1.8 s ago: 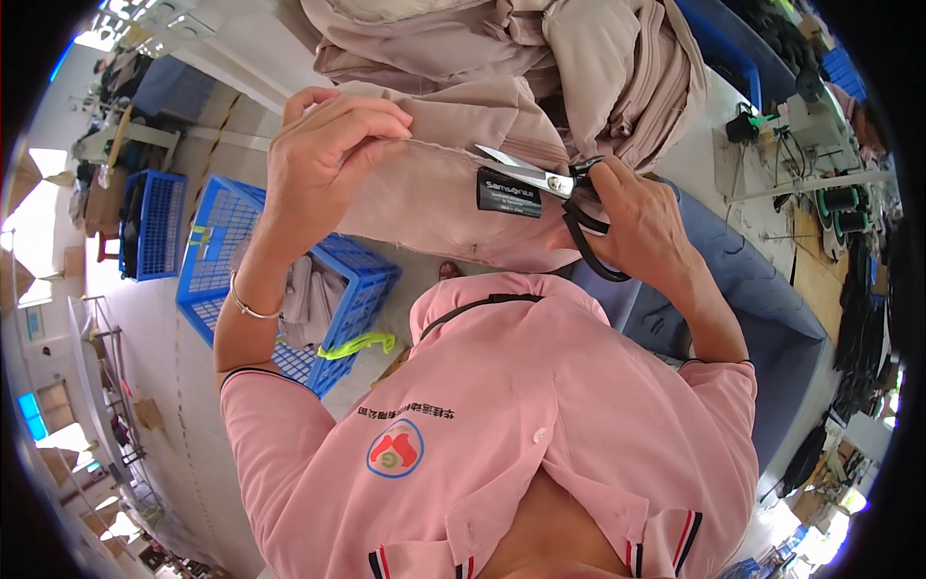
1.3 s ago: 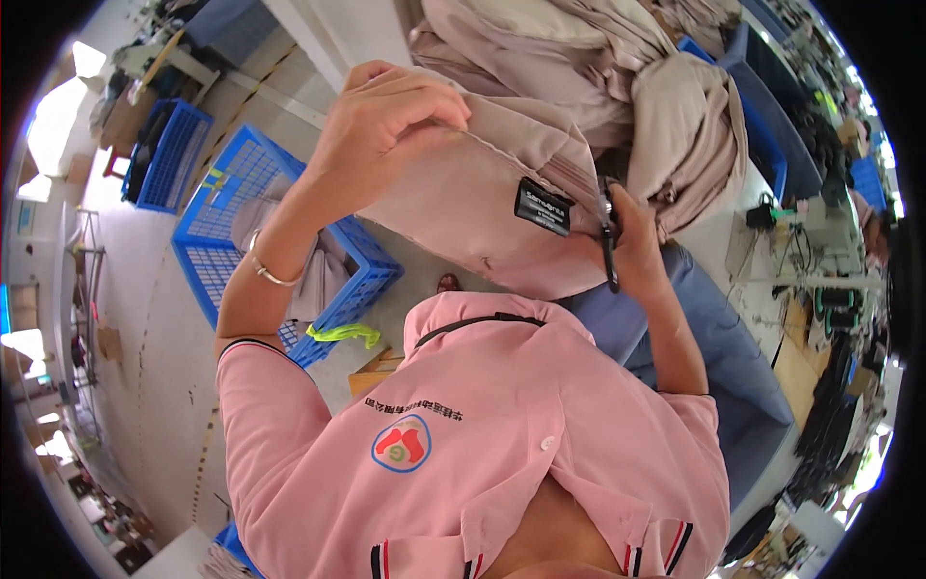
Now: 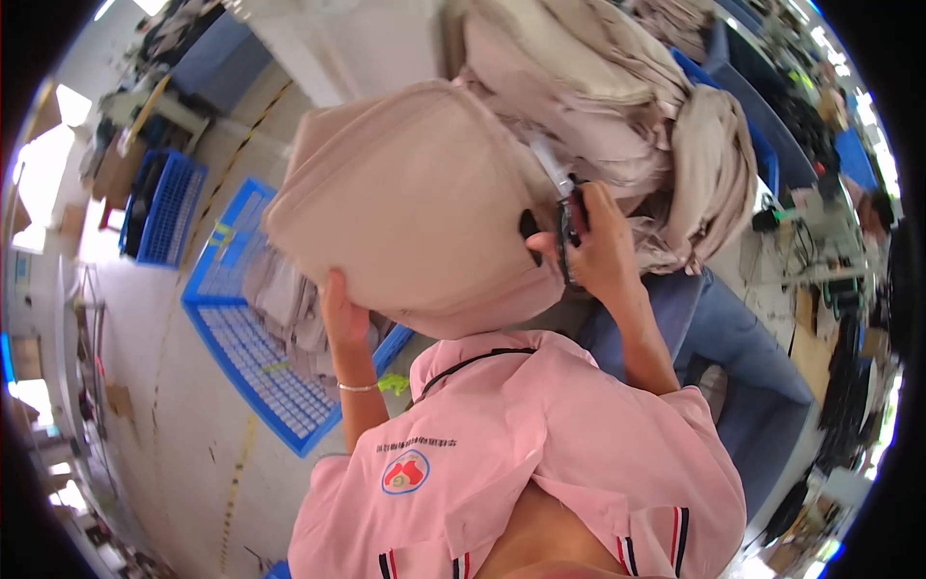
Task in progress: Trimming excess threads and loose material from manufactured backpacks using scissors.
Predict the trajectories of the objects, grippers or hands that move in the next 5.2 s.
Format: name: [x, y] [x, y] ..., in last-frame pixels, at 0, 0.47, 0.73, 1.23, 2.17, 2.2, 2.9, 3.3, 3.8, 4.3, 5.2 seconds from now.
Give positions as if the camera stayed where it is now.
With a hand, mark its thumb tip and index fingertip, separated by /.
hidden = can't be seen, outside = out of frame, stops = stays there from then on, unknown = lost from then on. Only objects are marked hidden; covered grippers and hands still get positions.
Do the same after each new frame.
black-handled scissors: [566, 195] [604, 207] [595, 225] [596, 254] [728, 339] [728, 338] [694, 259] [695, 269] [706, 259] [726, 250] [711, 177]
beige-pink backpack: [417, 210] [383, 275] [299, 314] [336, 330] stops
beige-pink backpack: [712, 174] [712, 174] [712, 174] [712, 174] [723, 150] [723, 145] [593, 148] [576, 139] [592, 139] [589, 134] [619, 134]
left hand: [333, 271]/[336, 245] [367, 308]/[368, 302] [259, 354]/[263, 342] [342, 363]/[346, 362] [718, 146]/[702, 136] [707, 133]/[691, 122] [543, 262]/[563, 254] [541, 254]/[556, 246] [482, 157]/[482, 140] [474, 163]/[480, 145] [523, 173]/[478, 142]
right hand: [529, 241]/[580, 211] [589, 214]/[584, 218] [585, 230]/[578, 237] [581, 252]/[580, 260] [719, 334]/[713, 338] [720, 332]/[713, 335] [663, 270]/[664, 257] [654, 280]/[671, 261] [669, 273]/[677, 258] [706, 259]/[701, 242] [682, 188]/[702, 191]

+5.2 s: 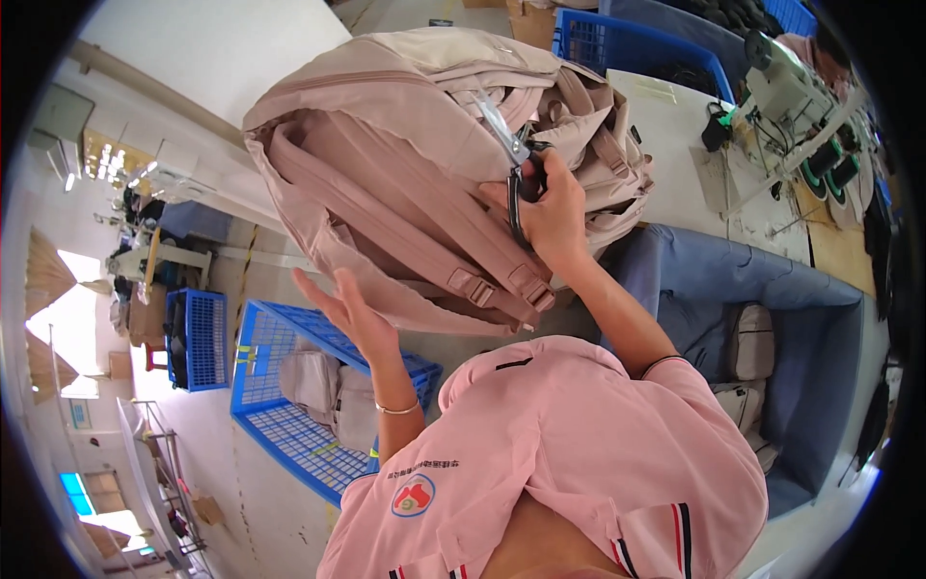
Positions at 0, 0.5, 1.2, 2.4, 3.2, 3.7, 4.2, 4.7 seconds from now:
black-handled scissors: [518, 156] [510, 151] [514, 165] [493, 195] [418, 324] [385, 440] [554, 219] [553, 218]
beige-pink backpack: [398, 188] [378, 194] [387, 181] [387, 198] [337, 266] [258, 381] [405, 255] [408, 248]
left hand: [332, 275]/[306, 263] [427, 122]/[419, 115] [392, 159]/[384, 126] [343, 200]/[349, 146] [291, 292]/[286, 257] [292, 444]/[279, 410] [332, 339]/[336, 310] [379, 319]/[377, 306]
right hand: [480, 195]/[522, 176] [483, 181]/[521, 170] [503, 205]/[538, 175] [491, 246]/[529, 209] [435, 325]/[427, 293] [417, 434]/[397, 402] [519, 244]/[529, 238] [531, 246]/[558, 239]

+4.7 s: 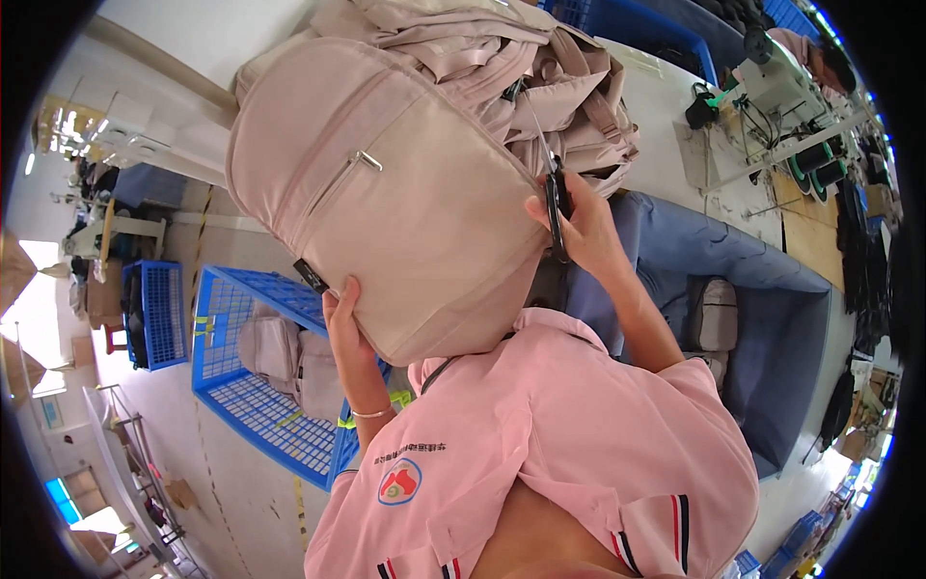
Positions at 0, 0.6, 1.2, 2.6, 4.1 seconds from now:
black-handled scissors: [553, 177] [536, 163] [519, 174] [531, 171] [535, 148]
beige-pink backpack: [388, 200] [402, 190] [414, 195] [422, 193] [309, 291]
left hand: [353, 279]/[349, 264] [333, 257]/[300, 240] [397, 93]/[408, 87] [415, 104]/[416, 101] [210, 257]/[214, 243]
right hand: [528, 204]/[555, 199] [517, 194]/[532, 173] [524, 204]/[536, 171] [525, 226]/[567, 183] [513, 192]/[523, 165]

